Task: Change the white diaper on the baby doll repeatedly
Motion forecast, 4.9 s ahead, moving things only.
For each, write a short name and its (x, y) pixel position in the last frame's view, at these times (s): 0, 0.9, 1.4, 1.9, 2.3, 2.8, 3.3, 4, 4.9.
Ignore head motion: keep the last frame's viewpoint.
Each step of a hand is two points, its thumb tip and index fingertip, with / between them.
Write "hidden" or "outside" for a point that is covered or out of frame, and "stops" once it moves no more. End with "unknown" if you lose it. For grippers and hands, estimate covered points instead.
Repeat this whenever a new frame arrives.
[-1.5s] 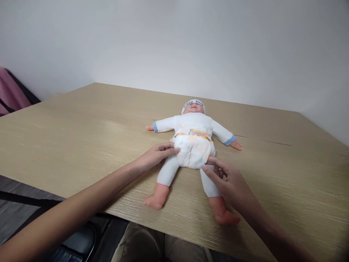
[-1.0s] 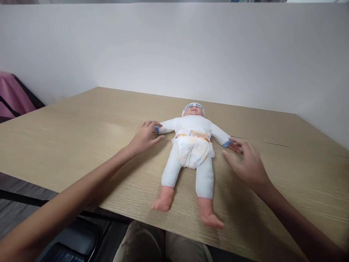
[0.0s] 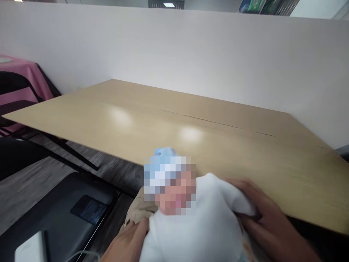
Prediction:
baby doll in white outfit: (199, 237) (177, 242) (176, 239) stops
white diaper: (248, 247) outside stops
left hand: outside/(159, 229) (88, 188)/(79, 192) (91, 198)/(79, 201) (90, 200)/(78, 199) stops
right hand: (229, 203)/(218, 181) (188, 210)/(186, 208) stops

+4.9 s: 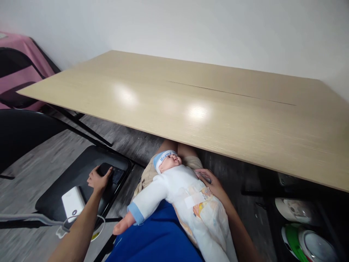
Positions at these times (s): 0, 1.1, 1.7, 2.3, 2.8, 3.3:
left hand: (111, 167)/(99, 167) (110, 166)/(99, 167) (110, 167)/(99, 167) (106, 166)/(99, 166) (107, 166)/(99, 166) (156, 159)/(160, 156)
right hand: (196, 174)/(195, 172) (196, 173)/(195, 172) (196, 174)/(195, 173) (196, 173)/(195, 172) (196, 173)/(195, 172) (211, 187)/(206, 189)

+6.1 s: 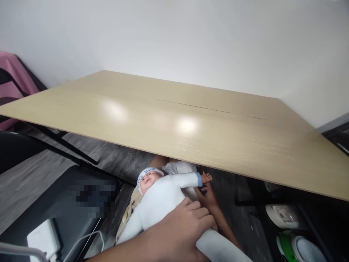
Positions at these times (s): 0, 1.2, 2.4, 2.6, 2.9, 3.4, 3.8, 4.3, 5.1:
baby doll in white outfit: (166, 207) (184, 224) (195, 122) (195, 114) (195, 107) (194, 105) (192, 102) stops
white diaper: (183, 172) hidden hidden hidden hidden hidden (182, 185) stops
left hand: outside/(211, 234) (152, 216)/(153, 196) (175, 114)/(169, 112) (177, 107)/(171, 104) (174, 103)/(170, 97) (170, 104)/(166, 95) (127, 155)/(128, 154) (92, 183)/(82, 186) (94, 187)/(85, 187)
right hand: (198, 185)/(201, 181) (225, 196)/(215, 181) (215, 121)/(218, 123) (212, 112)/(216, 113) (213, 110)/(215, 110) (215, 111)/(218, 106) (207, 172)/(203, 170) (182, 200)/(179, 199) (175, 201)/(171, 202)

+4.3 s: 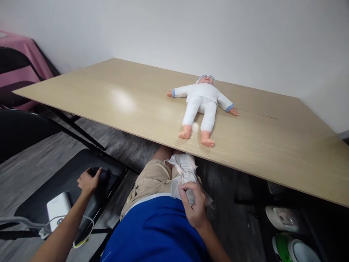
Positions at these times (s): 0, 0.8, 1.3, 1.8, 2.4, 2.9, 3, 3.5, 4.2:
right hand: (184, 190)/(181, 189) (177, 190)/(174, 191) (174, 190)/(171, 192) (172, 190)/(170, 193) stops

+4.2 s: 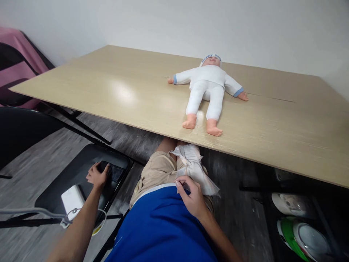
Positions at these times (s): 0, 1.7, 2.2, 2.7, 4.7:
white diaper: (192, 167) (192, 170) (209, 183) (197, 168) (193, 177)
right hand: (177, 181)/(175, 183) (197, 163)/(199, 167) (219, 198)/(216, 187) (207, 172)/(206, 171) (210, 145)/(213, 136)

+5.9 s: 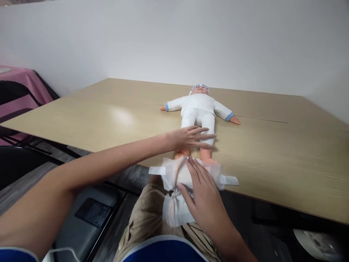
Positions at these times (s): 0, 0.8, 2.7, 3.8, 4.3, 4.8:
baby doll in white outfit: (198, 106) (198, 96) (198, 101) (197, 105) stops
white diaper: (187, 186) (192, 176) (195, 133) (194, 135) (199, 114) (197, 120)
left hand: (181, 147)/(213, 148) (216, 113)/(225, 106) (195, 123)/(202, 117) (182, 147)/(183, 139) (195, 96)/(192, 102) (192, 101)/(187, 109)
right hand: (181, 183)/(184, 159) (184, 158)/(183, 143) (214, 129)/(203, 125) (210, 147)/(200, 139) (215, 105)/(211, 109) (209, 105)/(206, 113)

